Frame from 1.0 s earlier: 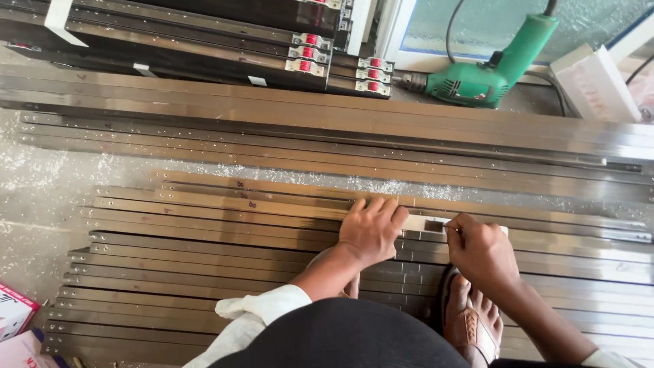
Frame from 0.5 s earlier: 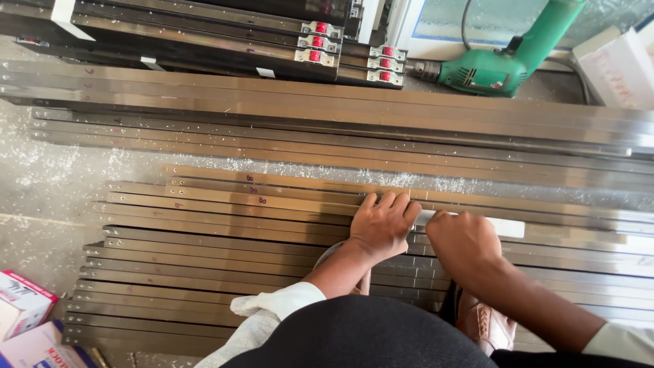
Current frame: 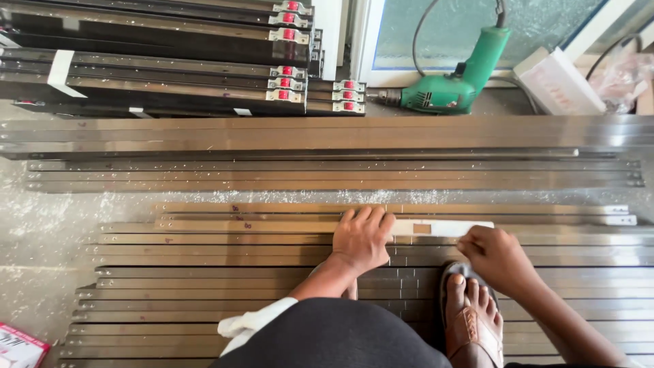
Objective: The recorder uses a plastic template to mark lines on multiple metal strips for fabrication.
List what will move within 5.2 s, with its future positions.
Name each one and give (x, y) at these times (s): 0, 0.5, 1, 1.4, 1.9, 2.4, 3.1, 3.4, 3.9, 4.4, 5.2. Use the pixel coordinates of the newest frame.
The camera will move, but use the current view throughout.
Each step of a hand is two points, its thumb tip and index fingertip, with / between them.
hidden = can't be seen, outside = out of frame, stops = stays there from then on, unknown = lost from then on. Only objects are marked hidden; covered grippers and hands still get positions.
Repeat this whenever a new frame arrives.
white plastic template: (434, 228) (443, 252) (445, 252) (446, 249) (446, 250) (448, 247) (443, 254) (442, 247) (432, 258) (440, 257) (431, 263)
long bronze metal strip: (392, 227) (400, 265) (411, 266) (412, 264) (414, 265) (413, 264) (411, 262) (410, 263) (402, 264) stops
thin metal scriber: (428, 255) (428, 265) (415, 262) hidden hidden hidden hidden hidden hidden hidden hidden
left hand: (381, 236)/(385, 220) (396, 264)/(390, 254) (391, 275)/(393, 254) (394, 275)/(396, 257) (393, 272)/(394, 260) (392, 272)/(394, 254) (389, 269)/(389, 251) (388, 272)/(391, 260) (383, 269)/(381, 260) (389, 274)/(384, 265) (388, 274)/(381, 267)
right hand: (460, 247)/(463, 253) (440, 268)/(440, 268) (419, 265)/(426, 266) (434, 270)/(422, 262) (419, 263)/(422, 263) (422, 257)/(431, 260) (453, 253)/(461, 259) (451, 264)/(452, 263) (450, 248)/(453, 250) (411, 267)/(409, 268) (448, 243)/(441, 242)

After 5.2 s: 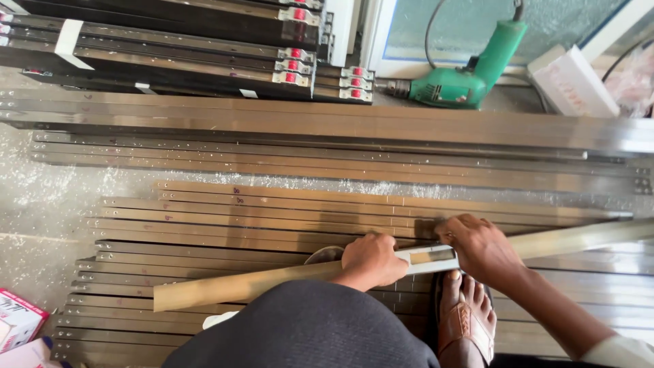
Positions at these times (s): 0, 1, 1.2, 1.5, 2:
white plastic template: (437, 258) (535, 217) (530, 221) (507, 231) (568, 305)
long bronze metal strip: (411, 262) (395, 172) (398, 174) (395, 172) (376, 165)
thin metal scriber: hidden (568, 225) (563, 226) (547, 233) (544, 264)
left hand: (393, 268)/(386, 261) (369, 180)/(372, 171) (363, 179)/(364, 170) (377, 186)/(364, 166) (365, 169)/(356, 160)
right hand: (455, 237)/(447, 236) (591, 213)/(591, 224) (590, 215)/(587, 227) (565, 216)/(564, 220) (556, 271)/(554, 274)

